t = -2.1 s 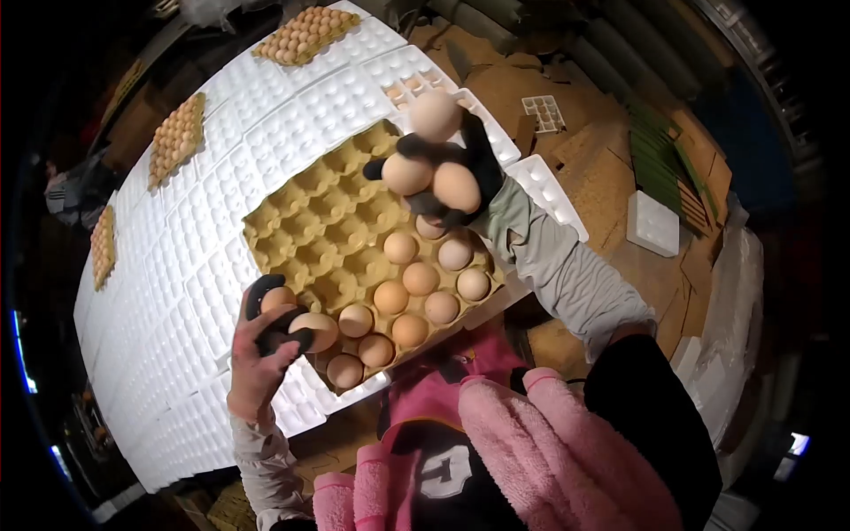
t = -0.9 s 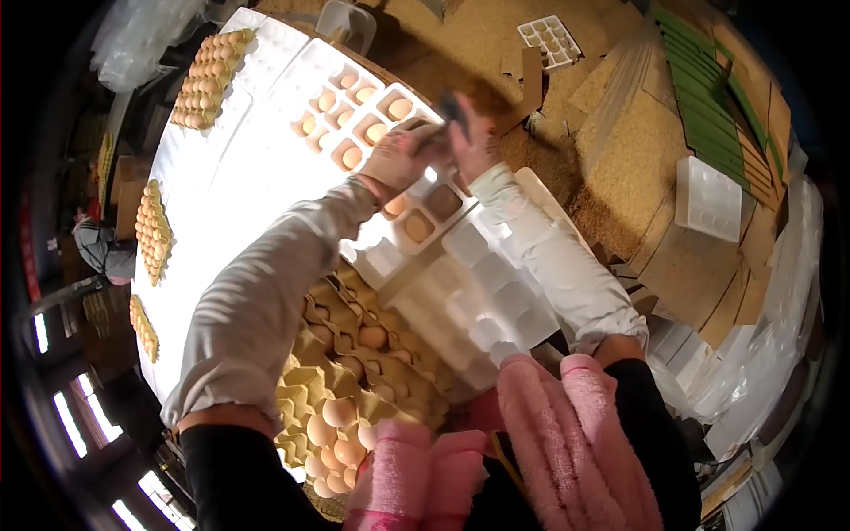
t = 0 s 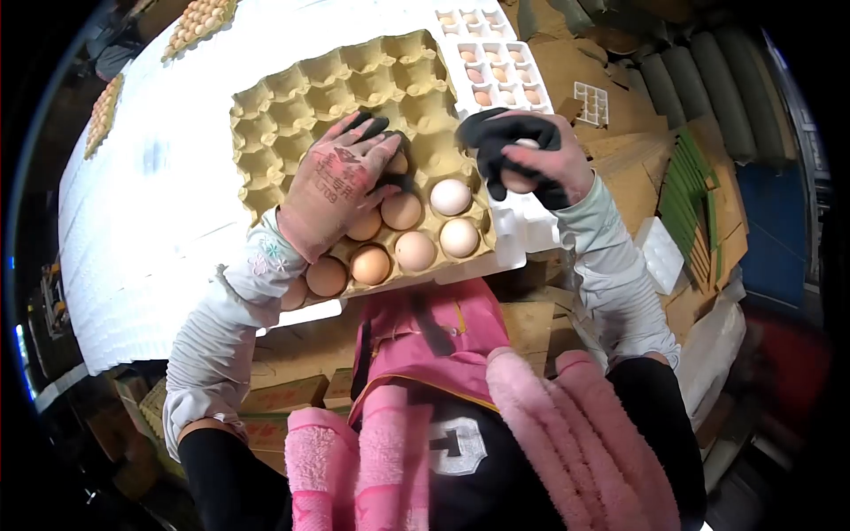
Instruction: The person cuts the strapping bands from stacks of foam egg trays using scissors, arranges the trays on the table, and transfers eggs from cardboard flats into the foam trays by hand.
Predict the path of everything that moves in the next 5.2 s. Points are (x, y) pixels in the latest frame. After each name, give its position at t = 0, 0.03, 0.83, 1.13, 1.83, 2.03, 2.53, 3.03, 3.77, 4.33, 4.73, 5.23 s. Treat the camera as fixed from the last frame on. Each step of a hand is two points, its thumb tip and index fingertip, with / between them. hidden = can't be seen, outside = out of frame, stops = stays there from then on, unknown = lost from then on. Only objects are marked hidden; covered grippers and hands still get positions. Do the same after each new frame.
handful of pale eggs: (521, 166) (514, 165) (538, 191) (560, 194) (560, 177) (557, 172) (548, 160) stops
handful of brown eggs: (390, 162) (390, 159) (380, 204) (375, 205) (404, 221) (558, 200) (518, 150) (522, 162) stops
handful of three brown eggs: hidden hidden hidden hidden hidden hidden hidden (353, 243) (364, 251) (559, 264) (569, 226) (574, 216)
pale egg: hidden hidden hidden hidden hidden hidden hidden (312, 238) (210, 250) (282, 302) (546, 236) (423, 248)
left hand: (394, 185)/(394, 130) (394, 185)/(392, 131) (390, 245)/(406, 174) (402, 227)/(410, 165) (512, 251)/(518, 191) (592, 229)/(598, 192) (555, 146)/(556, 122) (313, 255)/(303, 198) (207, 274)/(189, 225) (281, 349)/(240, 260) (544, 255)/(550, 224) (524, 322)/(517, 270)
right hand: (494, 163)/(470, 127) (481, 179)/(460, 147) (584, 158)/(527, 171) (596, 171)/(560, 160) (564, 189)/(573, 166) (568, 171)/(578, 147) (572, 186)/(589, 170) (361, 242)/(325, 187) (358, 272)/(343, 202) (604, 238)/(558, 230) (560, 246)/(572, 222) (587, 176)/(584, 162)

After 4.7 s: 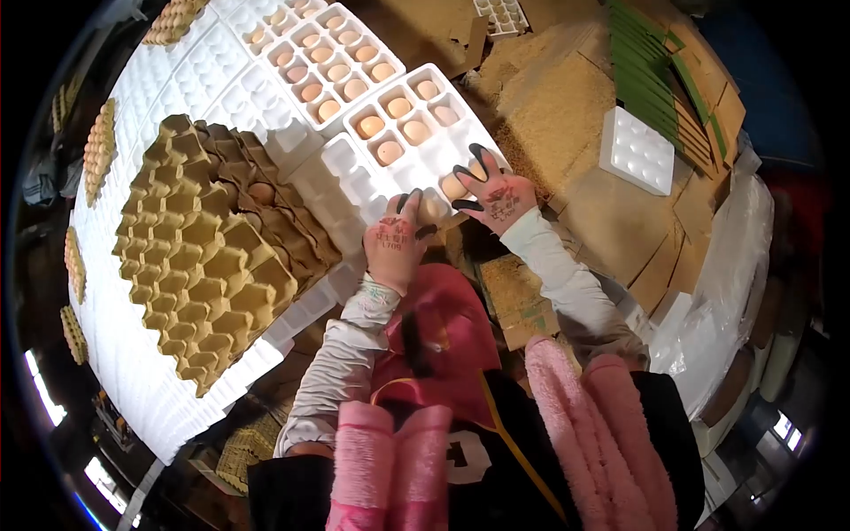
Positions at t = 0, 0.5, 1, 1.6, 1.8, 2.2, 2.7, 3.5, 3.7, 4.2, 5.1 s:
yellow cardboard egg flat: (197, 255) (197, 255) (197, 255) (135, 336) (163, 322) stops
handful of three brown eggs: (466, 178) (439, 174) hidden hidden hidden hidden hidden hidden hidden hidden hidden
pale egg: (432, 208) (269, 311) (162, 394) (161, 368) (161, 362) (162, 349) stops
handful of three eggs: hidden hidden hidden (130, 204) (130, 204) (176, 142) (146, 159) (368, 78) (509, 163) (413, 173) hidden
handful of pale eggs: hidden hidden hidden hidden hidden (150, 217) (100, 263) (118, 240) (150, 310) (390, 211) (384, 226)
left hand: (432, 235)/(420, 197) (333, 376)/(316, 315) (126, 389)/(116, 375) (99, 374)/(89, 362) (132, 349)/(123, 339) (149, 233)/(128, 198) (95, 267)/(95, 249) (108, 265)/(107, 245) (161, 345)/(137, 271) (411, 247)/(407, 208) (360, 345)/(357, 322)
right hand: (467, 206)/(467, 172) (432, 115)/(422, 99) (390, 126)/(390, 98) (138, 342)/(135, 319) (122, 338)/(113, 317) (178, 148)/(170, 112) (135, 150)/(141, 135) (354, 51)/(342, 64) (504, 170)/(510, 137) (411, 194)/(401, 152) (322, 158)/(310, 128)

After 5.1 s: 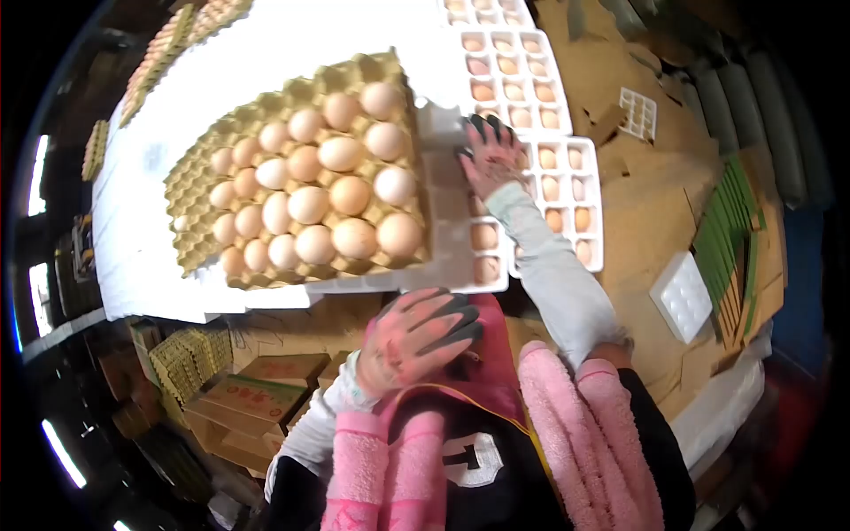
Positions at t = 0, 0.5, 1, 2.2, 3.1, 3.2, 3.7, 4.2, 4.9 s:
handful of eggs: hidden (414, 70) (291, 89) (402, 17) stops
handful of eggs: hidden (322, 90) (242, 155) (369, 16) stops
handful of eggs: hidden hidden hidden hidden (268, 172) (266, 173) (229, 174) (248, 205) (415, 69)
handful of brown eggs: hidden hidden hidden hidden (223, 192) (216, 194) (227, 225) (226, 247) (373, 58)
left hand: (443, 351)/(466, 335) (305, 104)/(313, 61) (224, 179)/(226, 144) (369, 5)/outside (224, 212)/(219, 161) (219, 214)/(210, 171) (226, 245)/(224, 204) (223, 269)/(229, 241) (356, 80)/(382, 55)
right hand: (464, 158)/(471, 125) (405, 62)/(397, 33) (245, 117)/(245, 86) outside (278, 193)/(261, 153) (274, 191)/(259, 154) (224, 188)/(218, 150) (258, 230)/(257, 201) (408, 80)/(431, 61)

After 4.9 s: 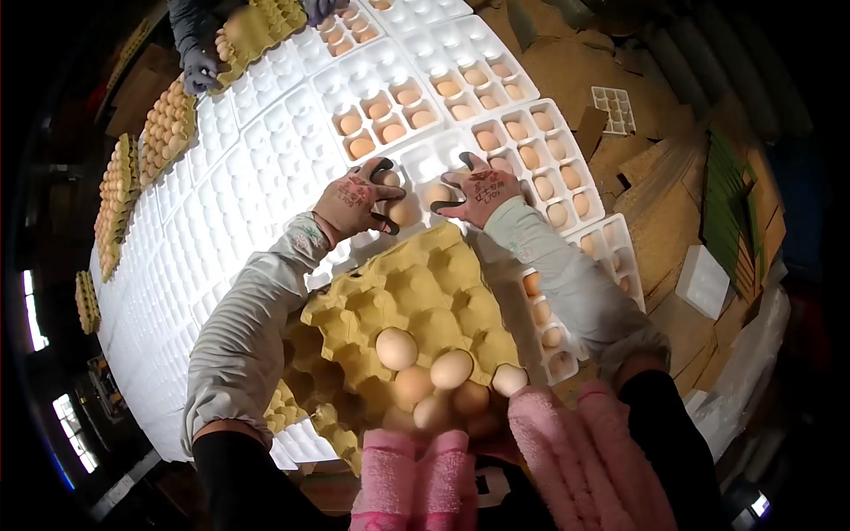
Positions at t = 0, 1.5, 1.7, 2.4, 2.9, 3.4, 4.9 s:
handful of eggs: hidden (536, 439) (469, 399) (466, 346) (549, 313) (499, 337) (546, 320)
handful of eggs: hidden (350, 448) (406, 431) (457, 441) (442, 420) (386, 374) (585, 301)
left hand: (387, 233)/(403, 192) (369, 446)/(359, 425) (425, 434)/(418, 406) (449, 466)/(477, 440) (458, 446)/(472, 416) (314, 395)/(388, 350) (575, 324)/(596, 282)
right hand: (442, 215)/(454, 178) (535, 444)/(505, 415) (482, 418)/(468, 389) (474, 393)/(461, 353) (510, 336)/(515, 305) (508, 354)/(505, 333) (532, 339)/(553, 311)

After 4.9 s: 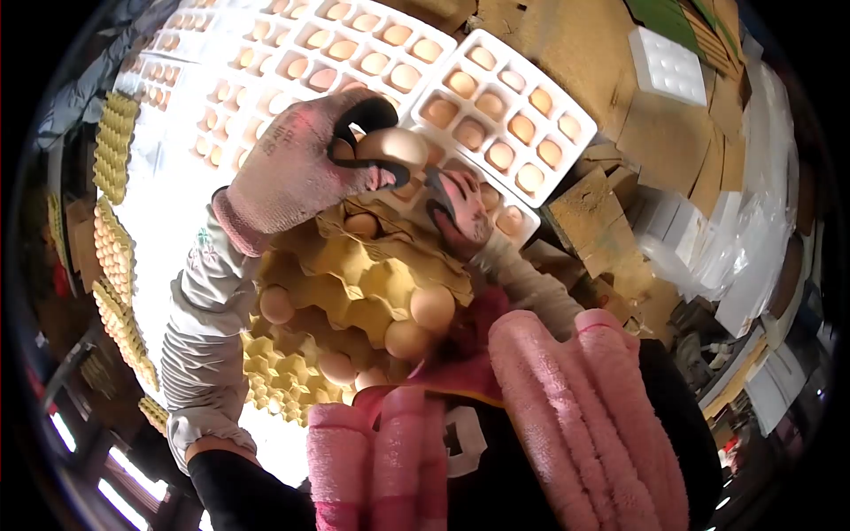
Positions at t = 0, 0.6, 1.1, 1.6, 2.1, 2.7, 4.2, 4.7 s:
yellow cardboard egg flat: (356, 295) (356, 295) (356, 295) (356, 295) (356, 295) (356, 295) (281, 263) (276, 370)
pale egg: (274, 405) (274, 405) (274, 405) (274, 405) (274, 405) hidden (269, 418) (295, 514)
handful of eggs: (445, 186) (479, 215) hidden hidden hidden hidden hidden hidden
handful of eggs: (385, 149) (424, 257) (395, 352) (274, 442) (321, 426) (164, 307) hidden hidden
handful of pale eggs: hidden hidden (491, 297) (350, 392) (343, 419) (169, 217) hidden hidden
left hand: (390, 182)/(390, 118) (474, 219)/(480, 158) (400, 373)/(372, 346) (301, 450)/(280, 439) (345, 438)/(314, 420) (185, 316)/(164, 302) (286, 400)/(266, 399) (297, 496)/(290, 484)
right hand: (443, 214)/(443, 172) (472, 257)/(463, 227) (496, 322)/(487, 281) (363, 399)/(327, 392) (330, 427)/(302, 398) (174, 225)/(163, 205) (290, 225)/(265, 217) (199, 396)/(192, 383)

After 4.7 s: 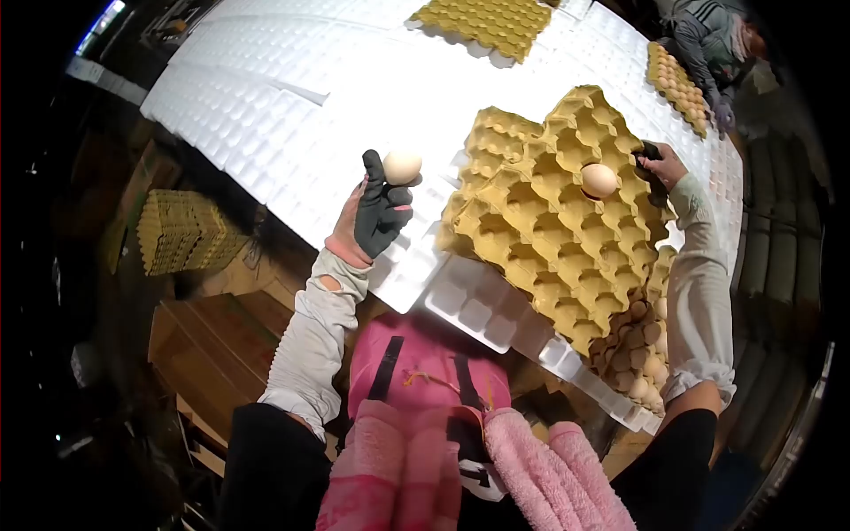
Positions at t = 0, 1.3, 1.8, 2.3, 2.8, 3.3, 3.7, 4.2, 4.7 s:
yellow cardboard egg flat: (494, 153) (519, 197) (513, 191) (392, 124) (434, 119) stops
yellow cardboard egg flat: (564, 219) (533, 204) (519, 186) (407, 125) (430, 117) stops
stack of cardboard flats filled with eggs: (637, 348) (637, 348) (637, 348) (606, 307) (582, 306) (620, 293) (560, 245) stops
pale egg: (401, 165) (395, 122) stops
handful of pale eggs: hidden hidden hidden hidden hidden hidden hidden (629, 196) (565, 126)
left hand: (367, 164)/(402, 160) (484, 195)/(471, 169) (469, 180)/(460, 154) (349, 128)/(339, 111) (626, 269)/(617, 265) (608, 246)/(609, 249) (530, 187)/(536, 191) (625, 199)/(643, 184) (571, 105)/(578, 110)
right hand: (632, 159)/(628, 150) (590, 242)/(600, 227) (572, 215)/(592, 209) (709, 305)/(717, 304) (672, 321)/(665, 317) (669, 280)/(670, 275) (645, 261)/(653, 250) (644, 218)/(650, 193) (652, 206)/(654, 191)

